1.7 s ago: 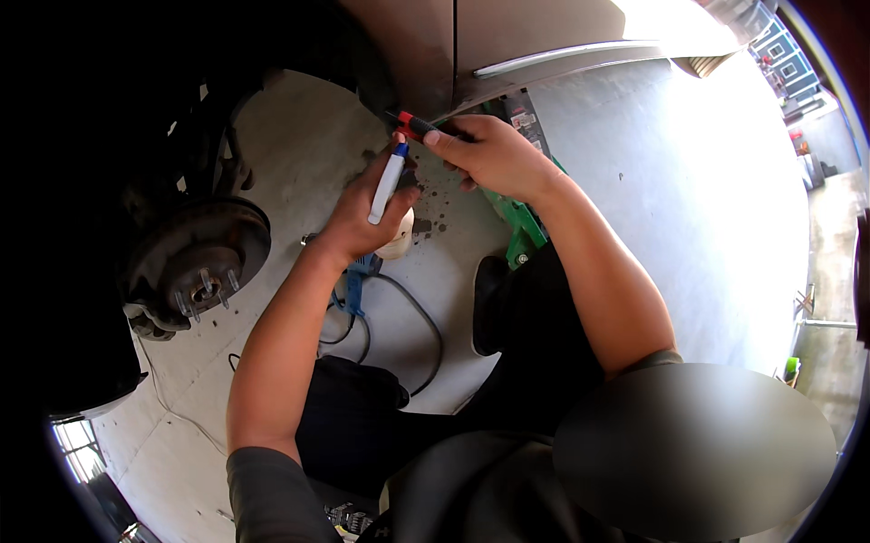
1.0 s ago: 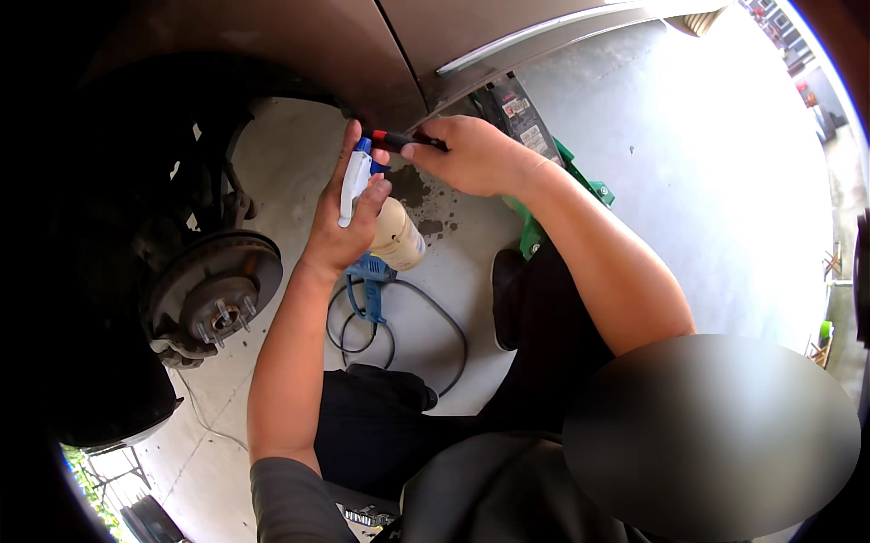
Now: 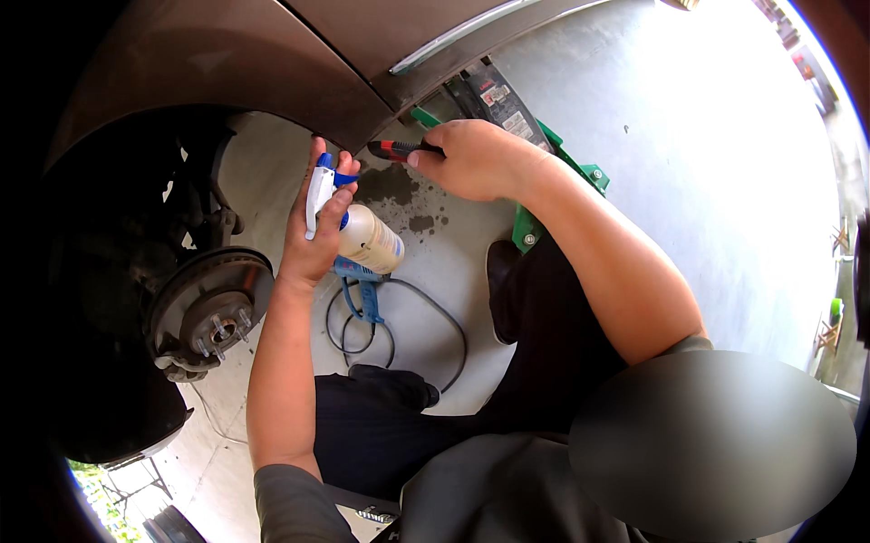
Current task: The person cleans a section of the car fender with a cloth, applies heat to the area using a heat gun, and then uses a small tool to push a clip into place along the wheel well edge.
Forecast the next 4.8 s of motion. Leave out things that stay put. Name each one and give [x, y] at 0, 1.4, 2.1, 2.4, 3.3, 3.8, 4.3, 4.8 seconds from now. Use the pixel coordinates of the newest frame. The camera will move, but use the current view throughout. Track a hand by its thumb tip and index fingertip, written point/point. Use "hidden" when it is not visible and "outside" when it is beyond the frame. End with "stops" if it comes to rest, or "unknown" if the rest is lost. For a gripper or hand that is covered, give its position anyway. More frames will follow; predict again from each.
spray bottle with white and blue trigger: [359, 227] [340, 233] [345, 233] [343, 233] [450, 278] [458, 281] [449, 286] [449, 286]
black and red hand tool: [404, 151] [364, 163] [390, 173] [402, 186] [393, 228] [380, 225] [376, 234] [377, 232]
left hand: [343, 187]/[321, 143] [326, 180]/[313, 146] [329, 181]/[320, 149] [328, 180]/[326, 151] [462, 270]/[447, 246] [467, 293]/[461, 267] [370, 275]/[341, 264] [372, 292]/[339, 282]
right hand: [413, 162]/[443, 162] [369, 168]/[401, 167] [397, 181]/[429, 180] [409, 195]/[439, 200] [422, 242]/[442, 236] [404, 241]/[424, 236] [403, 243]/[423, 237] [416, 248]/[421, 244]

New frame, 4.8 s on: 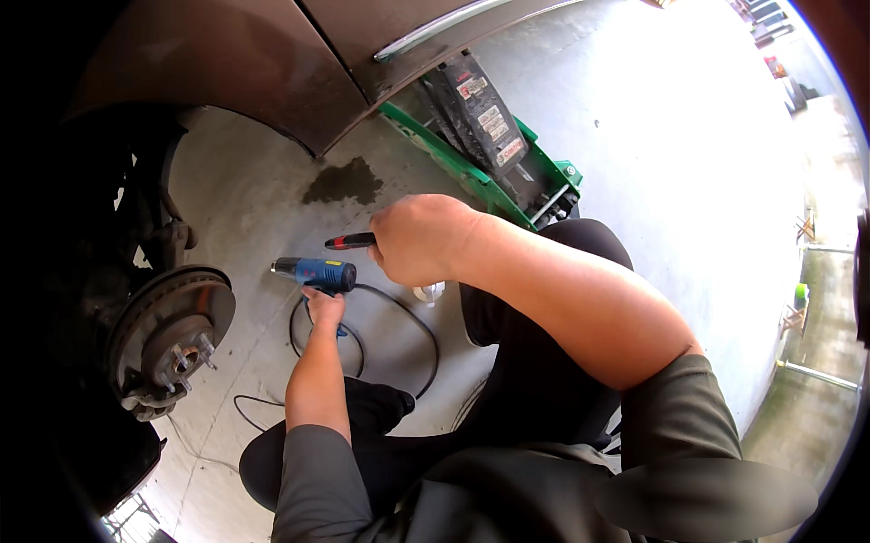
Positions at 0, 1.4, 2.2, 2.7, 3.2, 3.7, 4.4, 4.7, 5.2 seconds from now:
black and red hand tool: [353, 240] [298, 263] [324, 167] [335, 141] [343, 135] [334, 136] [335, 132] [338, 128] [333, 147]
blue corded heat gun: [319, 276] [301, 365] [233, 338] [229, 347] [229, 346] [236, 351] [235, 347] [241, 344] [241, 341]
left hand: [339, 294]/[303, 284] [334, 348]/[318, 333] [276, 341]/[250, 320] [276, 337]/[262, 322] [269, 334]/[261, 316] [272, 329]/[268, 315] [274, 319]/[275, 304] [278, 316]/[281, 302] [278, 313]/[279, 299]
right hand: [398, 257]/[402, 252] [297, 301]/[347, 272] [325, 198]/[366, 196] [335, 170]/[367, 168] [342, 162]/[372, 156] [334, 164]/[369, 160] [343, 156]/[374, 159] [344, 156]/[373, 160] [338, 158]/[377, 168]

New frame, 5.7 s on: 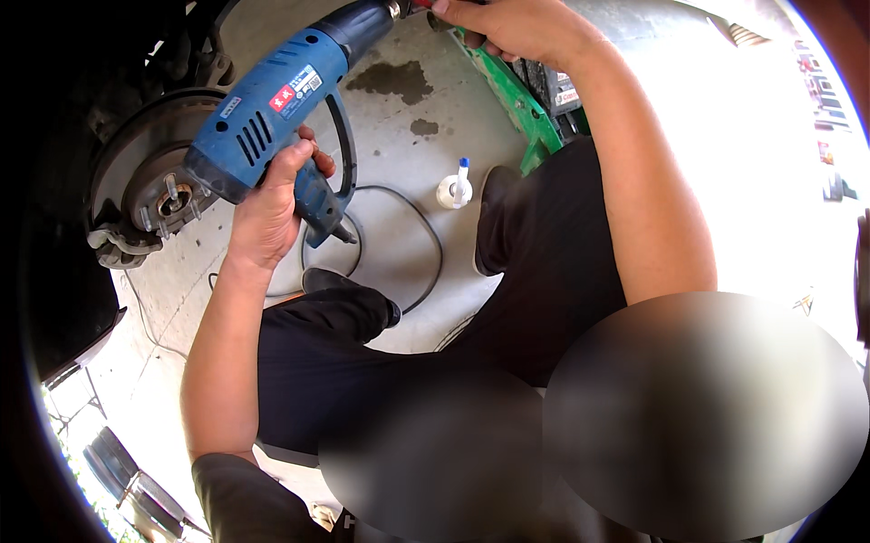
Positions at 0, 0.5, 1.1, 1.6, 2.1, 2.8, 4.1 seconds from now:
blue corded heat gun: [279, 111] [295, 109] [274, 96] [282, 99] [266, 96] [276, 94] [279, 102]
left hand: [307, 141]/[311, 134] [325, 137]/[326, 131] [304, 121]/[313, 122] [311, 123]/[319, 126] [298, 117]/[309, 123] [306, 117]/[317, 125] [300, 122]/[315, 130]

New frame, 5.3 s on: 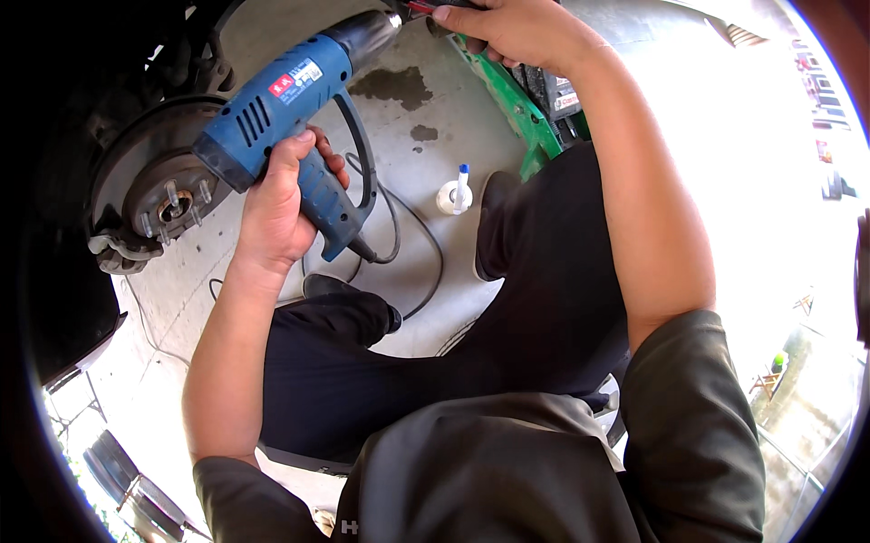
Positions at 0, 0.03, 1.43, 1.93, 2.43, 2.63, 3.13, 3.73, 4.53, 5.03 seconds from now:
black and red hand tool: [428, 7] [427, 6] [433, 5] outside [437, 2] [406, 63] [429, 20] [438, 15] [445, 18] [445, 22]
blue corded heat gun: [283, 110] [280, 104] [251, 115] [237, 139] [283, 150] [303, 149] [313, 147] [315, 147] [315, 146] [312, 174]
left hand: [304, 132]/[316, 138] [301, 129]/[314, 136] [272, 140]/[284, 129] [290, 153]/[295, 153] [304, 169]/[310, 184] [313, 175]/[316, 193] [321, 177]/[317, 197] [327, 181]/[319, 197] [338, 182]/[317, 165] [335, 217]/[316, 190]
right hand: [436, 13]/[466, 37] [436, 13]/[467, 35] [442, 18]/[467, 37] [439, 20]/[470, 39] [433, 25]/[464, 39] [415, 72]/[445, 64] [432, 38]/[458, 44] [439, 31]/[466, 41] [450, 36]/[481, 44] [452, 35]/[485, 48]

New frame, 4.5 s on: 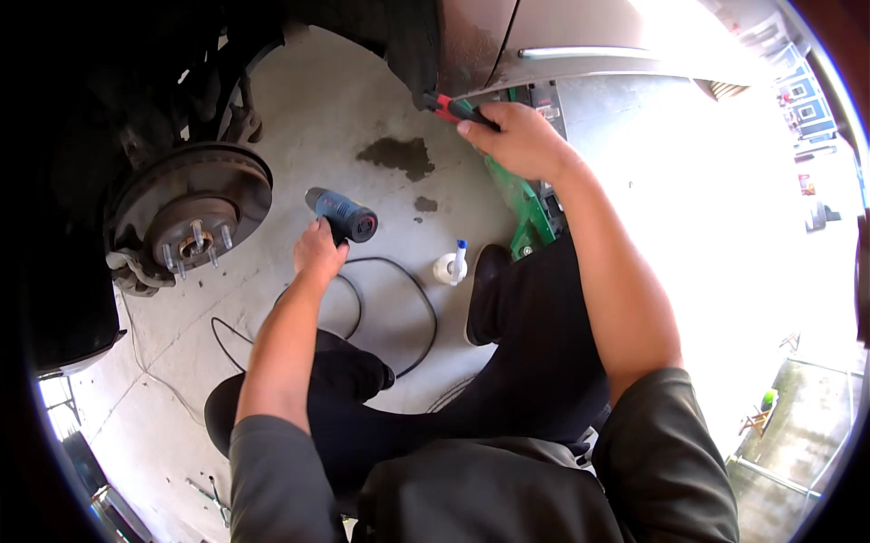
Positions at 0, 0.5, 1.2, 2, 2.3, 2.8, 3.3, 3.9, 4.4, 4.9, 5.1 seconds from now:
spray bottle with white and blue trigger: [450, 267] [450, 267] [461, 259] [404, 226] [344, 248] [329, 231] [331, 219] [341, 210] [340, 213] [354, 202] [360, 197]
blue corded heat gun: [343, 217] [330, 238] [347, 271] stops
left hand: [347, 245]/[328, 225] [339, 276]/[323, 248] [455, 283]/[455, 243] [392, 204]/[401, 194] [340, 204]/[354, 182] [340, 201]/[360, 174] [356, 167]/[365, 159] [360, 160]/[367, 157] [359, 159]/[365, 158] [373, 142]/[379, 141] [393, 139]/[393, 138]

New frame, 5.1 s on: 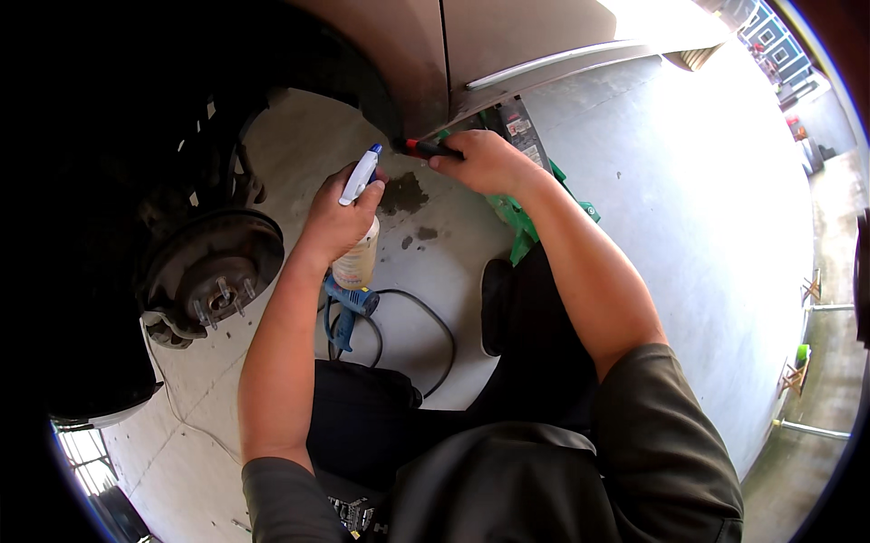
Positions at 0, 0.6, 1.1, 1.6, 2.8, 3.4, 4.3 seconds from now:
spray bottle with white and blue trigger: [355, 239] [357, 236] [357, 238] [359, 236] [375, 274] hidden hidden
black and red hand tool: [428, 149] [428, 150] [429, 150] [427, 151] [410, 263] [404, 269] [405, 228]
left hand: [376, 184]/[376, 182] [379, 174]/[377, 179] [377, 179]/[378, 183] [378, 176]/[380, 179] [382, 249]/[365, 229] [433, 260]/[411, 241] [436, 187]/[393, 152]
right hand: [434, 164]/[448, 154] [434, 165]/[450, 159] [435, 164]/[450, 157] [434, 165]/[449, 157] [437, 269]/[444, 257] [445, 273]/[441, 267] [430, 248]/[435, 237]

